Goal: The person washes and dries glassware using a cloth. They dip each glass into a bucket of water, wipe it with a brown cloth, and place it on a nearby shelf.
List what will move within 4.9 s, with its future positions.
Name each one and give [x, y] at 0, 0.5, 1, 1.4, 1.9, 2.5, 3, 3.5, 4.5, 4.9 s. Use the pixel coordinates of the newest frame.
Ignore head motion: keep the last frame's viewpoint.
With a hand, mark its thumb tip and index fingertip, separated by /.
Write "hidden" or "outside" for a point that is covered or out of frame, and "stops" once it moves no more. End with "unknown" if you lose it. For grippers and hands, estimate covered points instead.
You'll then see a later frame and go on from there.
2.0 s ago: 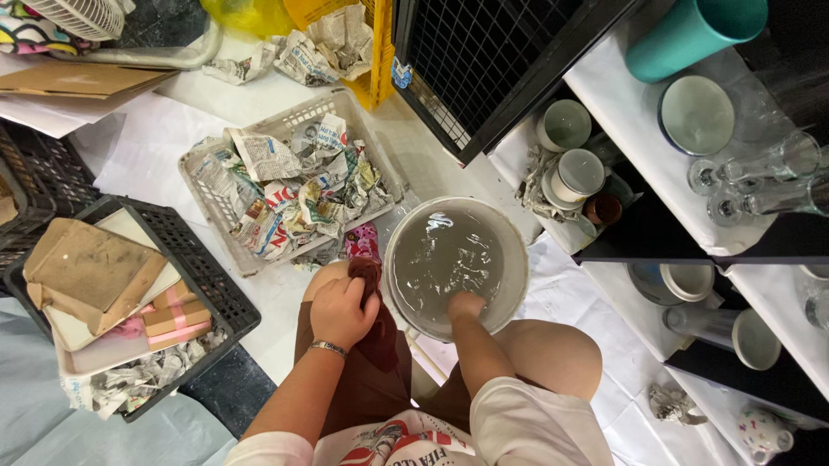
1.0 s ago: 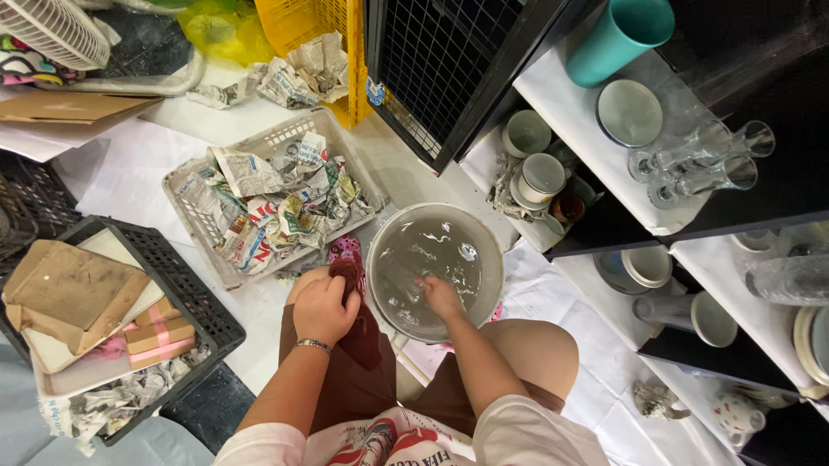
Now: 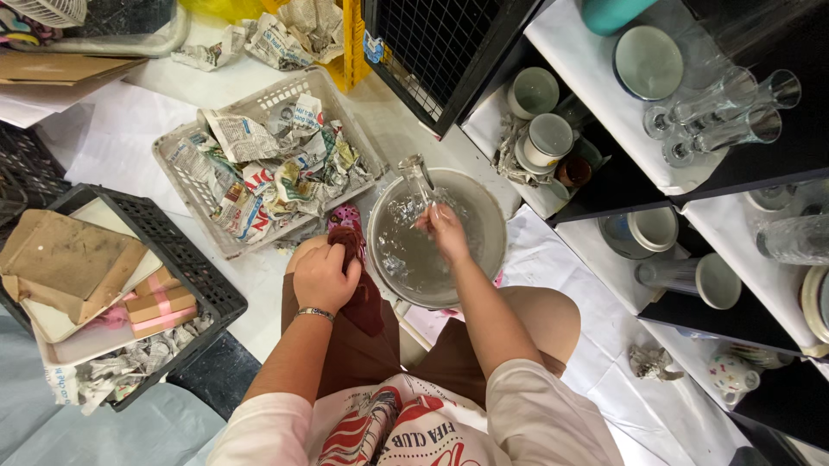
clear tall drinking glass: [421, 189] [436, 188] [457, 184] [457, 212] [409, 253] [383, 261] [390, 264] [412, 272] [465, 290] [463, 272]
dark reddish-brown cloth: [359, 281] [358, 279] [361, 278] [366, 285] [404, 309] [386, 320] [390, 321] [405, 321] [413, 344] [418, 337]
left hand: [354, 257]/[341, 261] [353, 255]/[341, 259] [355, 253]/[343, 256] [360, 245]/[351, 230] [432, 272]/[426, 261] [404, 268]/[391, 246] [407, 273]/[393, 252] [425, 281]/[410, 258] [424, 303]/[426, 273] [406, 305]/[421, 281]
right hand: [434, 208]/[427, 215] [438, 204]/[431, 209] [452, 205]/[438, 216] [456, 235]/[451, 240] [429, 259]/[422, 260] [471, 248]/[477, 247] [487, 250]/[488, 249] [479, 255]/[483, 241] [442, 309]/[458, 271] [446, 264]/[472, 242]

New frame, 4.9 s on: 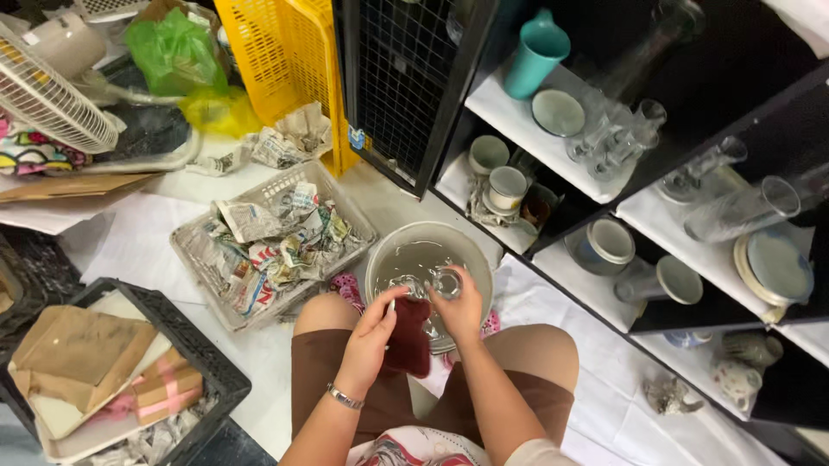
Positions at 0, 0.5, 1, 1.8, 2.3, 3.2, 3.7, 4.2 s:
clear tall drinking glass: [444, 283] [445, 278] [456, 286] [465, 293] [441, 303] [443, 304] hidden hidden
dark reddish-brown cloth: [408, 335] [431, 319] [450, 309] [457, 322] [448, 327] [451, 324] [484, 331] [444, 353]
left hand: [393, 307]/[405, 285] [432, 373]/[450, 342] [458, 343]/[440, 279] [456, 348]/[431, 274] [436, 337]/[435, 305] [421, 335]/[430, 297] [442, 396]/[457, 338] [422, 361]/[456, 345]
right hand: [429, 279]/[448, 256] [424, 284]/[441, 265] [440, 298]/[427, 280] [465, 290]/[447, 272] [455, 317]/[451, 290] [485, 320]/[489, 305] [517, 267]/[528, 255] [472, 352]/[470, 265]

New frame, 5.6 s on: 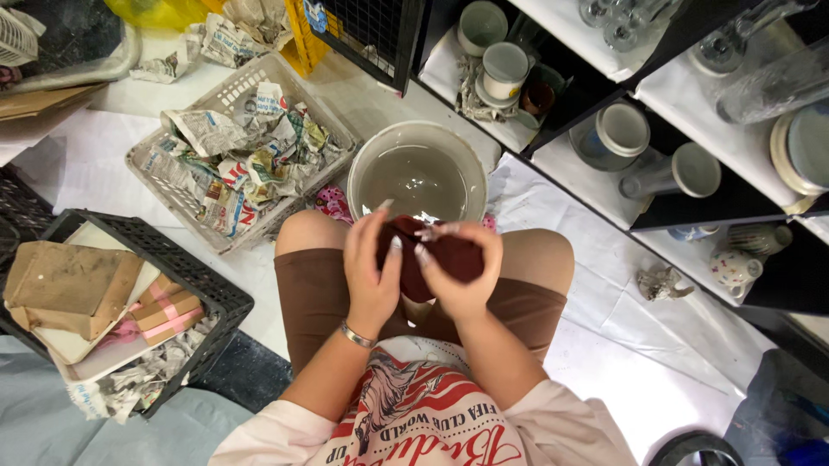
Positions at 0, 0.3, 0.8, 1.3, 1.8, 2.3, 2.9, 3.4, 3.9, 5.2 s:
clear tall drinking glass: hidden hidden [415, 265] [410, 278] [395, 292] [431, 278] [426, 291] [388, 298] [402, 263] [420, 275]
dark reddish-brown cloth: [434, 261] [434, 263] [415, 250] [402, 253] [397, 266] [425, 259] [432, 290] [432, 276] [540, 230] [461, 285]
left hand: [400, 246]/[387, 213] [446, 307]/[429, 233] [408, 252]/[417, 242] [388, 240]/[381, 262] [376, 220]/[366, 204] [430, 336]/[440, 258] [448, 306]/[428, 258] [439, 319]/[397, 257] [424, 265]/[387, 228] [431, 295]/[423, 249]
right hand: [423, 252]/[458, 230] [431, 263]/[436, 221] [417, 240]/[426, 189] [399, 235]/[398, 197] [398, 240]/[388, 222] [441, 224]/[421, 220] [432, 240]/[410, 235] [454, 227]/[429, 226] [603, 262]/[581, 208] [462, 268]/[462, 251]

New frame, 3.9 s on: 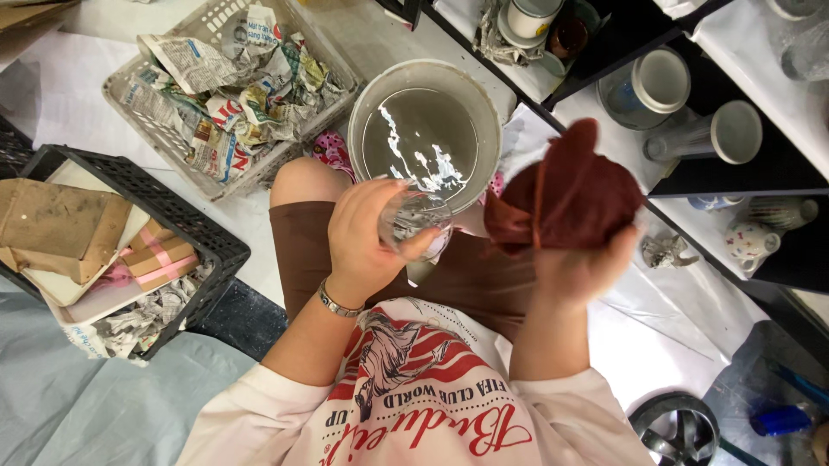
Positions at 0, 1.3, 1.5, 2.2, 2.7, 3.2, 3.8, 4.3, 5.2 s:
clear tall drinking glass: [414, 224] [431, 237] [427, 242] [432, 253] [436, 238] [424, 227] [424, 219] [384, 207] [435, 218]
dark reddish-brown cloth: [565, 197] [472, 250] [457, 247] [466, 258] [465, 241] [486, 252] [521, 231] [500, 234] [442, 282]
left hand: [437, 228]/[401, 184] [441, 259]/[437, 209] [438, 260]/[434, 214] [447, 275]/[440, 226] [446, 262]/[441, 214] [437, 228]/[452, 198] [444, 243]/[422, 187] [338, 183]/[391, 175] [447, 287]/[440, 198]
right hand: [632, 235]/[612, 174] [475, 232]/[476, 215] [453, 283]/[458, 228] [472, 249]/[482, 235] [473, 238]/[491, 226] [486, 211]/[462, 227] [575, 208]/[534, 191] [538, 212]/[520, 202] [425, 251]/[430, 223]

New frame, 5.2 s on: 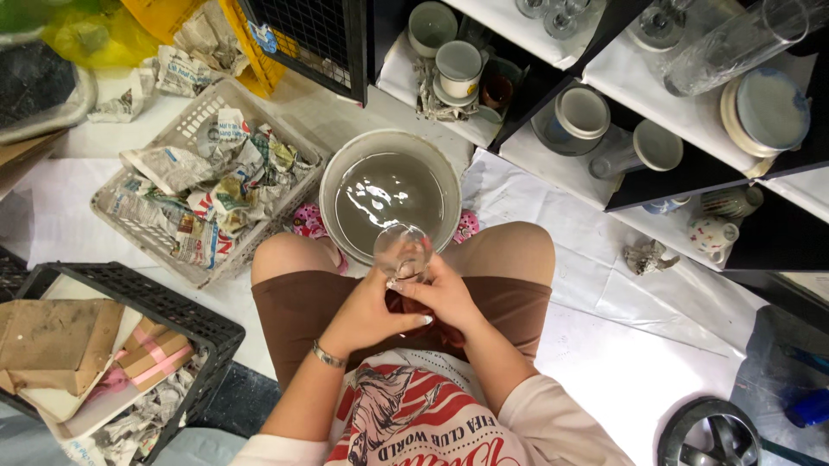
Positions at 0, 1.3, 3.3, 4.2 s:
clear tall drinking glass: [403, 256] [422, 279] hidden hidden
dark reddish-brown cloth: [417, 315] [409, 333] [350, 262] [351, 261]
left hand: [423, 319]/[400, 238] [378, 282]/[388, 266] [338, 256]/[333, 246] [339, 255]/[335, 245]
right hand: [403, 289]/[404, 262] [395, 313]/[395, 245] unknown

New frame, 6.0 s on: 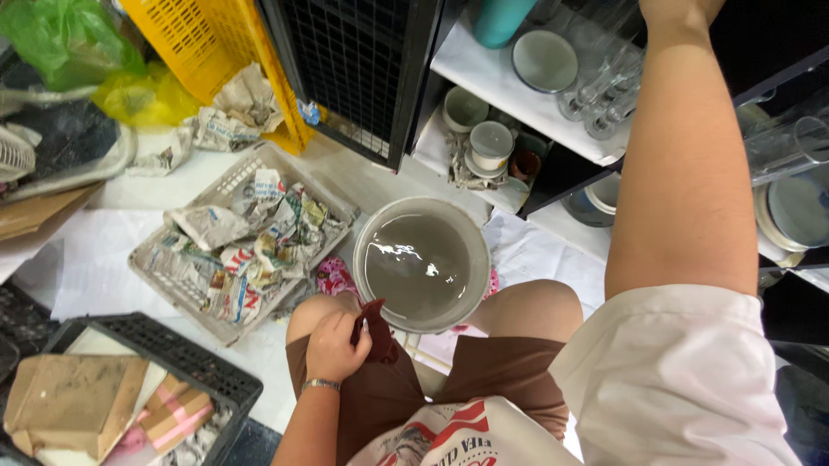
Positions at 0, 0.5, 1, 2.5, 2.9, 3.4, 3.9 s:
dark reddish-brown cloth: [376, 333] [377, 342] [377, 346] [355, 335] [354, 334] [355, 328] [353, 325]
clear drinking glass: hidden hidden [665, 126] [392, 281] [402, 294] [385, 304] [389, 301]
left hand: [365, 326]/[360, 317] [366, 334]/[360, 325] [366, 339]/[361, 328] [343, 332]/[339, 318] stops

